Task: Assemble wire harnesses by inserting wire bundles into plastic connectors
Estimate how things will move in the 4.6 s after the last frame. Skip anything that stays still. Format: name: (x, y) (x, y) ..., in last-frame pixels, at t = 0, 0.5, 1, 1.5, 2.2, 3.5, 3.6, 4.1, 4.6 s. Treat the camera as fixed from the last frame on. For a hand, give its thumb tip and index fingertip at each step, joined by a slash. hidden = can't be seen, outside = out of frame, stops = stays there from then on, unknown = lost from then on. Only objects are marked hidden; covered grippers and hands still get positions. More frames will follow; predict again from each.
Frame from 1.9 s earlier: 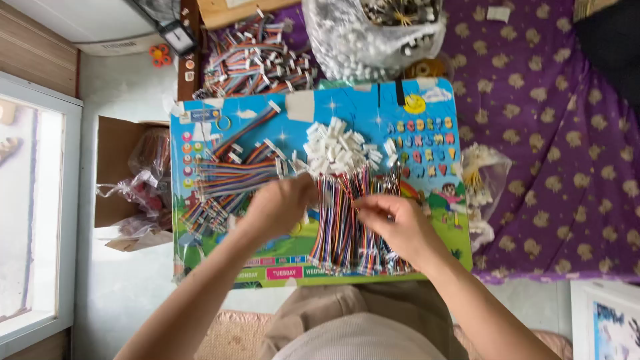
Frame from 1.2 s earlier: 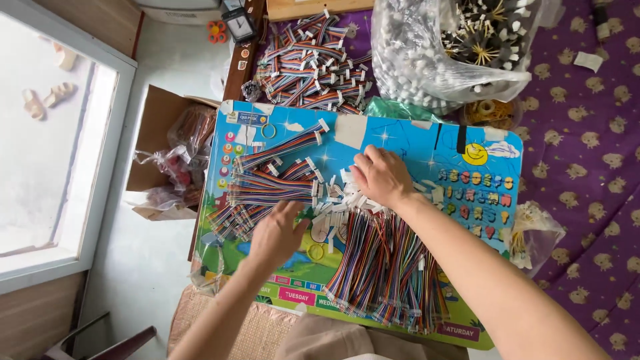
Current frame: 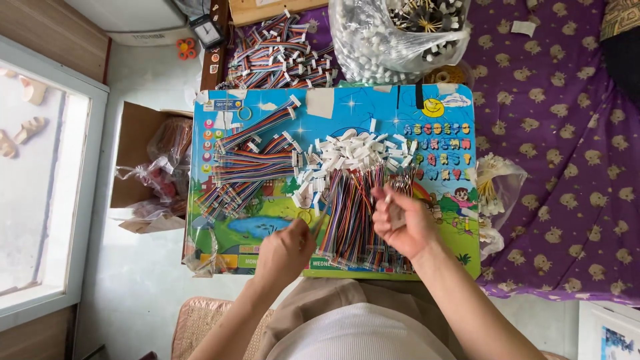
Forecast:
multicolored ribbon wire bundle: (319, 222) (327, 190) (306, 201) (318, 219) (330, 254) (323, 257) (320, 255) (319, 253) (312, 247)
handful of white plastic connectors: (392, 208) (372, 264) (372, 273) (389, 288) (398, 236) (400, 238) (398, 239) (388, 234) (394, 241)
white plastic connector: hidden hidden hidden hidden hidden (372, 218) (369, 225) (359, 225) (355, 226)
left hand: (312, 241)/(308, 242) (338, 248)/(339, 244) (349, 236)/(353, 235) (296, 173)/(312, 182) (369, 213)/(347, 234) (359, 239)/(361, 246) (353, 232)/(355, 241) (360, 247)/(360, 253) (353, 242)/(361, 240)
right hand: (387, 190)/(374, 192) (346, 245)/(347, 252) (349, 249)/(340, 251) (355, 266)/(369, 291) (366, 199)/(356, 201) (378, 219)/(369, 205) (372, 227)/(363, 209) (367, 229)/(357, 213) (363, 238)/(349, 227)

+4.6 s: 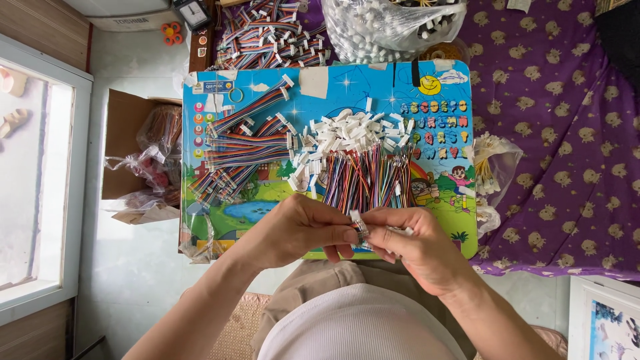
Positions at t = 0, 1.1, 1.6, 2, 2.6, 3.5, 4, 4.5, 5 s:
multicolored ribbon wire bundle: (312, 243) (301, 244) (300, 245) (302, 244) (304, 244) (303, 237) (299, 232) (300, 230) (297, 226)
handful of white plastic connectors: (398, 236) (406, 227) (405, 221) (402, 221) (403, 221) (394, 221) (391, 228) (393, 224) (395, 219)
white plastic connector: (357, 220) (365, 222) (362, 227) (362, 232) (365, 233) (359, 227) (354, 225) (357, 223) (359, 216)
left hand: (355, 238)/(363, 236) (353, 239)/(358, 242) (351, 242)/(353, 243) (348, 242)/(351, 239) (353, 243)/(357, 242) (351, 240)/(352, 243) (345, 230)/(348, 247) (340, 228)/(341, 250) (348, 225)/(349, 246)
right hand: (366, 233)/(351, 221) (375, 227)/(364, 215) (367, 232)/(362, 221) (366, 233)/(360, 225) (366, 235)/(362, 226) (361, 232)/(357, 225) (352, 227)/(347, 221) (356, 229)/(353, 221) (362, 225)/(358, 217)

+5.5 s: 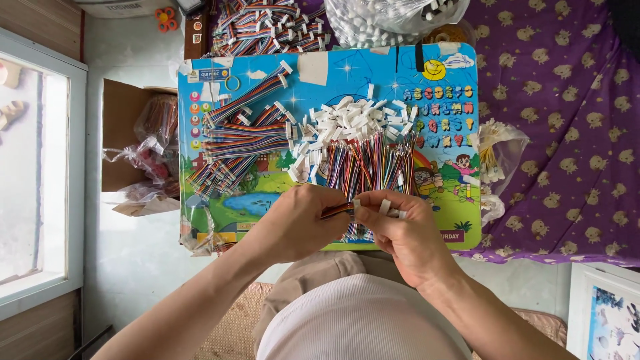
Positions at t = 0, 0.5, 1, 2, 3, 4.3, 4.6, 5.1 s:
multicolored ribbon wire bundle: (295, 222) (300, 223) (283, 191) (248, 140) stops
multicolored ribbon wire bundle: hidden hidden hidden hidden (323, 191) (316, 243) (333, 252) (322, 239)
handful of white plastic connectors: (392, 210) (399, 207) (397, 201) (358, 237) hidden (398, 214) (396, 225) (404, 229)
white plastic connector: (357, 208) (364, 211) (346, 186) (289, 115) stops
white plastic connector: hidden hidden hidden hidden hidden (377, 194) (364, 201) (370, 216)
left hand: (345, 212)/(327, 227) (335, 198)/(335, 213) (326, 177)/(327, 191) (335, 224)/(327, 221) (328, 153)/(341, 153) (357, 218)/(360, 225) (371, 232)/(375, 236) (361, 222)/(365, 226)
right hand: (356, 212)/(355, 204) (367, 216)/(361, 207) (369, 197)/(360, 196) (337, 206)/(335, 233) (352, 269)/(337, 258) (383, 194)/(371, 182) (372, 194)/(366, 182) (363, 231)/(357, 218)

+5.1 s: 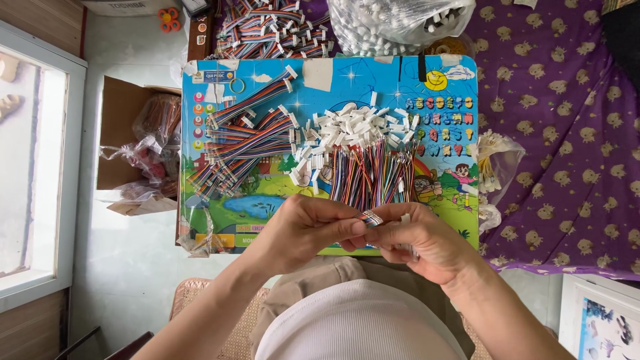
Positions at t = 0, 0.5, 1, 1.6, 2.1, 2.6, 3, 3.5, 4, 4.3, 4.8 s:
multicolored ribbon wire bundle: (325, 243) (307, 248) (302, 247) (301, 247) (297, 246) (300, 243) (303, 241) (299, 234) (299, 232) (304, 236) (299, 231)
handful of white plastic connectors: (405, 235) (422, 231) (417, 223) (413, 219) (406, 217) (405, 220) (403, 221) (398, 226) (398, 225) (402, 220) (399, 219)
white plastic connector: (371, 222) (375, 226) (371, 229) (368, 229) (364, 228) (361, 223) (360, 220) (357, 224) (359, 222) stops
left hand: (364, 228)/(367, 231) (362, 243)/(364, 247) (356, 244)/(359, 247) (355, 245)/(358, 245) (350, 245)/(355, 248) (351, 238)/(355, 240) (349, 233)/(351, 239) (351, 232)/(355, 237) (343, 224)/(348, 236) (345, 217)/(349, 226) (349, 218)/(351, 234)
right hand: (364, 236)/(358, 224) (387, 230)/(372, 217) (379, 233)/(370, 222) (375, 232)/(367, 221) (370, 231)/(362, 222) (364, 226)/(358, 219) (366, 227)/(360, 218) (357, 229)/(352, 221) (357, 227)/(353, 223) (362, 226)/(359, 217) (360, 225)/(357, 216)

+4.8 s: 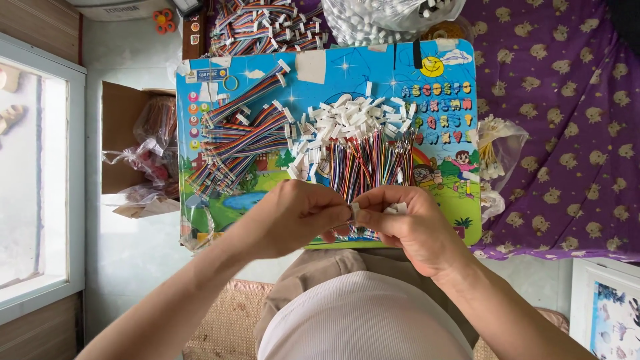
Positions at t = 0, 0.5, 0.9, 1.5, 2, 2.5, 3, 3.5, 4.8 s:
multicolored ribbon wire bundle: (295, 226) (293, 226) (286, 218) (293, 211) (292, 204) (291, 209) (287, 202) (285, 200) (260, 160)
handful of white plastic connectors: (395, 209) (392, 218) (398, 208) (400, 219) (400, 218) (401, 216) (401, 198) (394, 196) (373, 242)
white plastic connector: (355, 211) (356, 216) (358, 204) (369, 192) (369, 192) (365, 192) (363, 188) (356, 189) (301, 128)
left hand: (343, 211)/(347, 226) (341, 221)/(347, 233) (344, 207)/(331, 221) (361, 233)/(356, 212) (349, 211)/(342, 215) (349, 207)/(345, 215) (348, 203)/(343, 204) (347, 199)/(344, 208) (336, 218)/(328, 210)
right hand: (357, 217)/(353, 209) (352, 221)/(349, 214) (361, 211)/(358, 202) (372, 191)/(370, 187) (373, 191)/(370, 187) (367, 191)/(364, 187) (367, 192)/(362, 186) (361, 195)/(356, 190) (345, 218)/(349, 233)

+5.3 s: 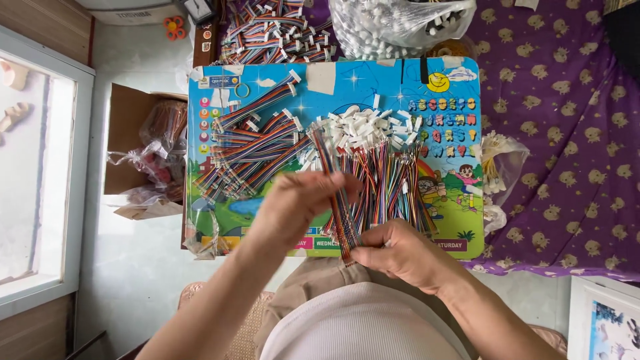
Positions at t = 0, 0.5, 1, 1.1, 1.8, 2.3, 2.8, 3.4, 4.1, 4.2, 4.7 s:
multicolored ribbon wire bundle: (333, 193) (361, 240) (351, 249) (351, 249) (339, 249) (345, 237) (342, 230) (336, 246) (321, 240) stops
handful of white plastic connectors: hidden hidden hidden hidden hidden hidden (419, 213) (414, 238) (428, 241) stops
left hand: (346, 172)/(347, 192) (402, 208)/(383, 229) (400, 216)/(380, 237) (400, 217)/(382, 239) (402, 201)/(397, 224) (399, 196)/(405, 211) (378, 193)/(382, 204) (378, 231)/(379, 236) (368, 238)/(373, 239) stops
right hand: (355, 257)/(353, 264) (392, 175)/(377, 188) (393, 183)/(380, 186) (390, 181)/(377, 182) (390, 171)/(381, 172) (391, 164)/(376, 191) (418, 171)/(383, 160) (388, 216)/(378, 204) (394, 227)/(382, 215) stops

